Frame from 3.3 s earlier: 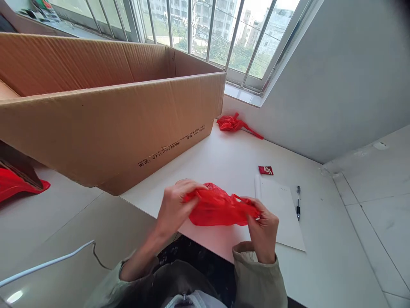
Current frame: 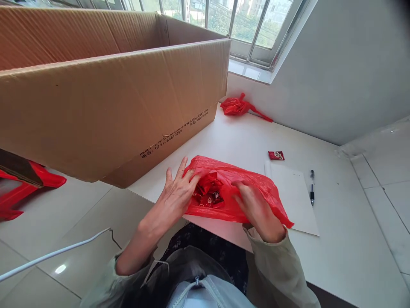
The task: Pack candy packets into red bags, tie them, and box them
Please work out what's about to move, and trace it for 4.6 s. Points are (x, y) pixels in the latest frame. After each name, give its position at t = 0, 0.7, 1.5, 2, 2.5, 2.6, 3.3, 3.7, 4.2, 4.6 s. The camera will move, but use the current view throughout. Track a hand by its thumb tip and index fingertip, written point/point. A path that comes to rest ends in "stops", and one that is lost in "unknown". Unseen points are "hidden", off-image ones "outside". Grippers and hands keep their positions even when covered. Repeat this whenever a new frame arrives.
red plastic bag: (227, 191) (232, 194) (232, 194) (235, 197) (238, 198) (237, 200) (226, 202) (225, 190) (228, 189) (228, 191)
dark red candy packet: (276, 156) (276, 156) (276, 156) (276, 156) (273, 153) (273, 153) (214, 188) (215, 179) stops
left hand: (184, 190)/(205, 180) (194, 194)/(205, 197) (197, 189)/(206, 190) (195, 188)/(207, 192) (193, 199)/(210, 191) (191, 206)/(207, 193) (193, 185)/(210, 179) (189, 177)/(207, 176) (198, 192)/(210, 196) (203, 194)/(209, 193)

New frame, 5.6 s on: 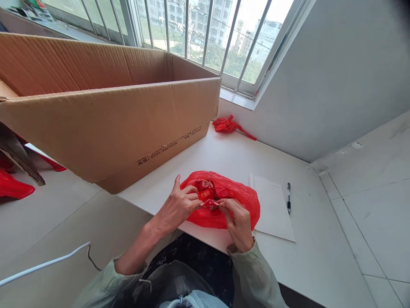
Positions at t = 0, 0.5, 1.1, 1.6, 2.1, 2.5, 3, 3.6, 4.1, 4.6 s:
red plastic bag: (221, 200) (220, 199) (217, 201) (217, 195) (213, 206) (214, 196) (214, 200) stops
left hand: (201, 201)/(199, 209) (198, 204)/(203, 206) (183, 205)/(179, 206) (199, 175)/(196, 170) (185, 207)/(178, 202) (180, 170)/(177, 173) (183, 185)/(171, 161) (221, 208)/(223, 204) (226, 195)/(208, 205) (206, 200)/(221, 193)
right hand: (223, 205)/(217, 209) (215, 214)/(205, 206) (211, 208)/(202, 199) (224, 191)/(221, 184) (254, 210)/(244, 204) (274, 203)/(261, 207) (218, 201)/(215, 190) (236, 203)/(224, 201) (231, 205)/(227, 198) (238, 202)/(232, 196)

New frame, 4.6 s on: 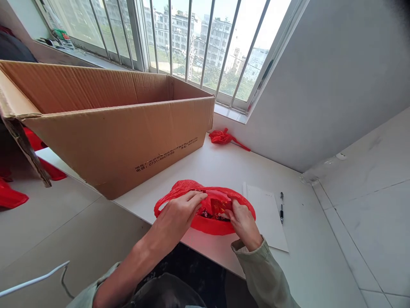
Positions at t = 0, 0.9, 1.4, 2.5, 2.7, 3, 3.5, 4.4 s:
red plastic bag: (206, 208) (202, 205) (204, 201) (206, 201) (206, 196) (208, 198) (204, 210) (195, 212)
left hand: (197, 205)/(211, 198) (174, 194)/(161, 204) (170, 170)/(155, 181) (201, 189)/(202, 184) (195, 169)/(197, 182) (207, 168)/(203, 172) (215, 210)/(210, 205) (215, 197)/(213, 196)
right hand: (230, 209)/(224, 204) (246, 202)/(234, 203) (263, 162)/(262, 169) (226, 194)/(225, 182) (232, 176)/(227, 178) (236, 170)/(234, 178) (206, 184)/(206, 186) (211, 214)/(212, 215)

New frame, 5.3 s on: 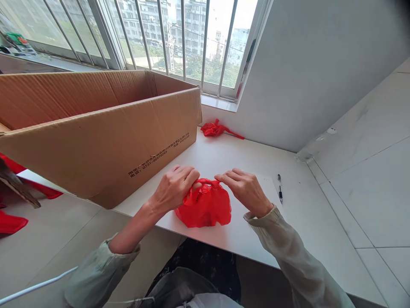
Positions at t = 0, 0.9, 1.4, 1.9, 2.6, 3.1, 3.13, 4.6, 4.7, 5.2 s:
left hand: (198, 182)/(191, 190) (186, 178)/(180, 199) (176, 180)/(173, 202) (189, 179)/(188, 202) (207, 187)/(201, 185) (199, 180)/(198, 180) (196, 178)/(196, 178) (207, 185)/(202, 190) (208, 187)/(201, 191) (204, 198)/(192, 194)
right hand: (229, 178)/(218, 182) (224, 180)/(228, 186) (224, 184)/(231, 188) (213, 186)/(220, 188) (224, 181)/(222, 185) (224, 175)/(222, 180) (227, 174)/(225, 179) (205, 188)/(198, 182) (207, 189)/(203, 188) (211, 207)/(212, 215)

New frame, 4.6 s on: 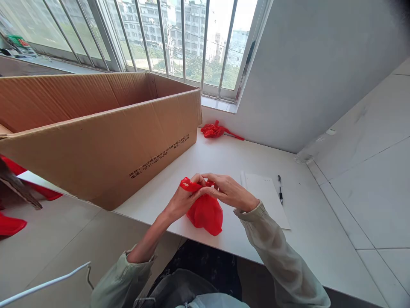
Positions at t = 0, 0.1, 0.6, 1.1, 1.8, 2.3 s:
left hand: (208, 186)/(203, 191) (209, 188)/(201, 192) (205, 199)/(193, 196) (204, 201)/(197, 201) (202, 192)/(205, 190) (201, 191)/(202, 196)
right hand: (205, 189)/(199, 184) (207, 190)/(204, 189) (212, 209)/(213, 216) (205, 193)/(199, 192) (209, 192)/(204, 186) (208, 192)/(204, 196)

